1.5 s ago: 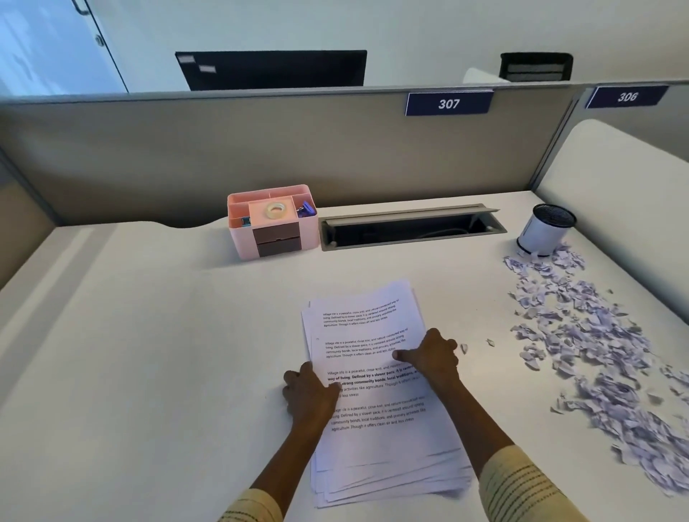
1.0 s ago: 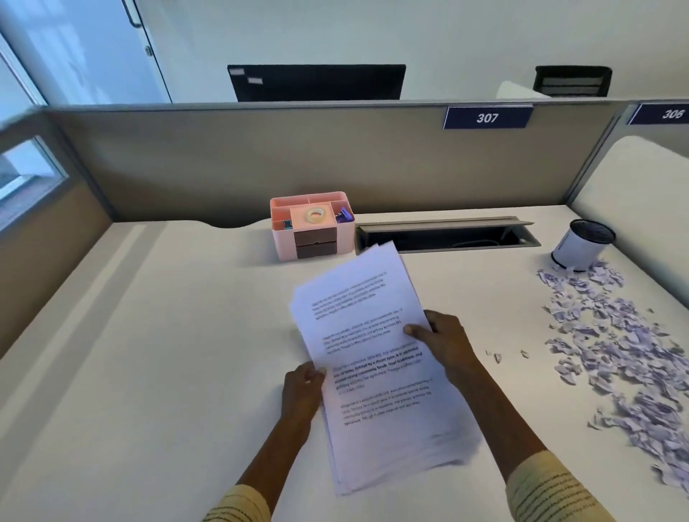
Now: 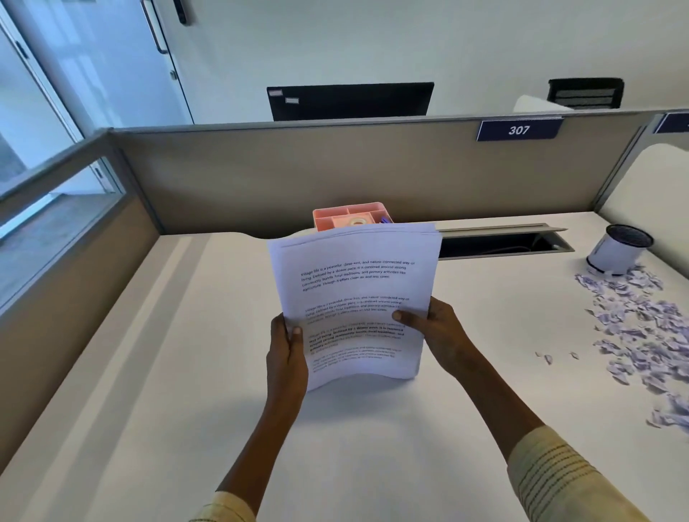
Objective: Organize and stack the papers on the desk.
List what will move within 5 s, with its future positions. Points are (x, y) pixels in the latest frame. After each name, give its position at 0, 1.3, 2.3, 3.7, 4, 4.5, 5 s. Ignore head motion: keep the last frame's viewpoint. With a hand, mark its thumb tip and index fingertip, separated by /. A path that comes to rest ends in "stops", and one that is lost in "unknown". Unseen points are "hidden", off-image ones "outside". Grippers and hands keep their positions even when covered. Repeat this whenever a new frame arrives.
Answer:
stack of printed papers: (353, 305) (363, 336) (357, 341) (356, 307) (356, 312) (363, 315) (364, 313)
left hand: (298, 329)/(301, 320) (309, 332)/(298, 337) (300, 347)/(294, 347) (294, 338)/(300, 331) (291, 348)/(302, 340) (324, 341)/(303, 314) (322, 292)/(298, 280)
right hand: (393, 316)/(393, 298) (444, 312)/(442, 288) (423, 334)/(424, 310) (396, 320)/(394, 304) (393, 328)/(393, 310) (403, 290)/(412, 271) (431, 229)/(419, 250)

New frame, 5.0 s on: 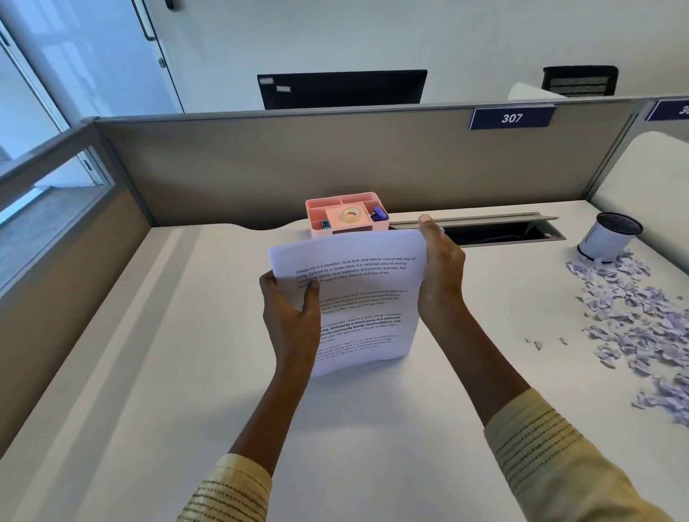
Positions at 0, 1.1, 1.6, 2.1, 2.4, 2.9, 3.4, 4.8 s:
stack of printed papers: (355, 301) (354, 308) (315, 314) (279, 319) (261, 291) (246, 288) (237, 270) (234, 248)
left hand: (314, 281)/(289, 270) (287, 359)/(296, 361) unknown
right hand: (422, 217)/(410, 238) (409, 347)/(403, 340) unknown

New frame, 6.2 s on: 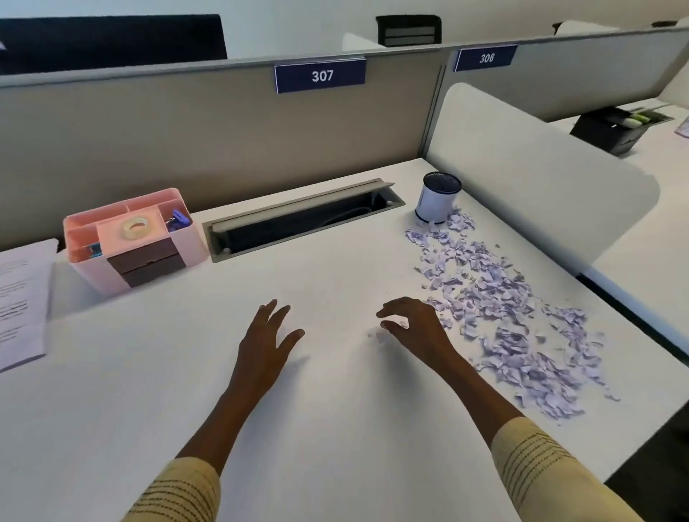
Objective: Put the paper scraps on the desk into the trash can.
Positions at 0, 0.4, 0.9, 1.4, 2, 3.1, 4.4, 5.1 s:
pinch of paper scraps: hidden (428, 233) (426, 230) (453, 199) hidden hidden hidden hidden
pinch of paper scraps: (460, 222) (460, 222) (460, 222) (460, 222) (460, 222) (454, 183) hidden hidden
left hand: (299, 328)/(286, 303) (337, 302)/(329, 287) (359, 276)/(344, 265) stops
right hand: (383, 325)/(378, 317) (444, 250)/(437, 244) (439, 247)/(422, 233) (445, 206)/(443, 202) (461, 174)/(460, 170) (452, 184)/(453, 181) (452, 228)/(451, 225) (411, 205)/(406, 203)

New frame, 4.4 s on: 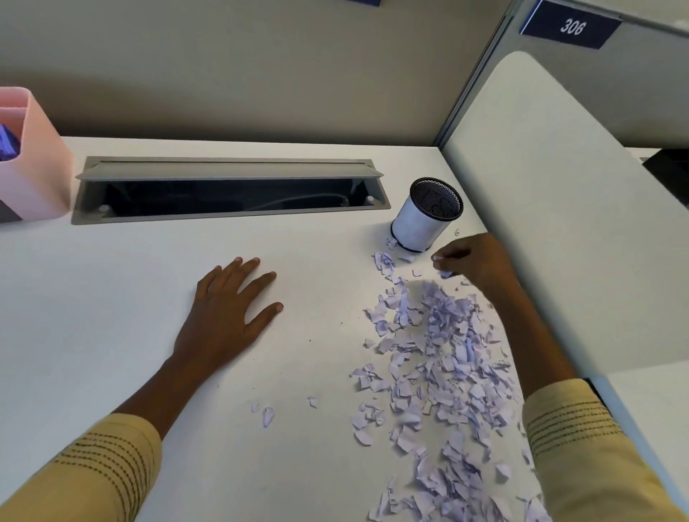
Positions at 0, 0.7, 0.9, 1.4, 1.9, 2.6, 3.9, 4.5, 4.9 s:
pinch of paper scraps: (384, 264) (384, 264) (376, 263) (407, 280) (436, 189) hidden hidden hidden hidden
pinch of paper scraps: hidden hidden hidden hidden hidden (387, 313) (387, 313) (386, 314) (437, 205)
right hand: (437, 266)/(437, 260) (387, 219)/(382, 213) (368, 266)/(366, 247) (409, 276)/(405, 272) (439, 190)/(442, 181) (415, 295)/(420, 285) (392, 284)/(400, 259) (382, 323)/(379, 308) (442, 222)/(447, 211)

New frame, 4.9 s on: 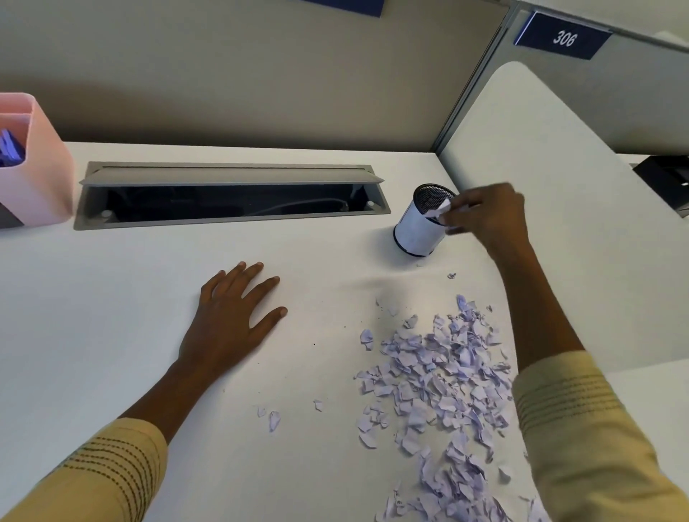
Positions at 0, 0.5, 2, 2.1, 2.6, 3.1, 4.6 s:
pinch of paper scraps: hidden (411, 353) (438, 210) hidden hidden hidden hidden
pinch of paper scraps: hidden hidden (465, 307) (465, 307) (464, 309) (467, 273) hidden
right hand: (443, 226)/(448, 216) (437, 216)/(440, 206) (434, 206)/(441, 198) (449, 200)/(453, 194) (443, 320)/(461, 307) (458, 271)/(457, 262) (373, 360)/(387, 293)

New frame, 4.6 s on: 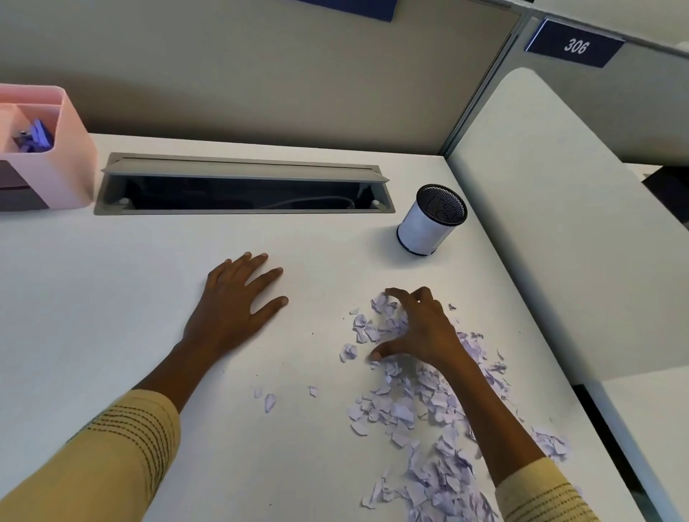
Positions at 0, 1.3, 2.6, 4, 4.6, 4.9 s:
pinch of paper scraps: (385, 321) (448, 207) hidden hidden hidden hidden
pinch of paper scraps: hidden (450, 339) (464, 246) hidden hidden hidden
pinch of paper scraps: hidden hidden (414, 355) (393, 336) (448, 208) hidden
right hand: (368, 352)/(387, 289) (453, 204)/(451, 199) (453, 240)/(454, 239) (392, 339)/(391, 329) (453, 208)/(452, 199) (422, 217)/(418, 213)

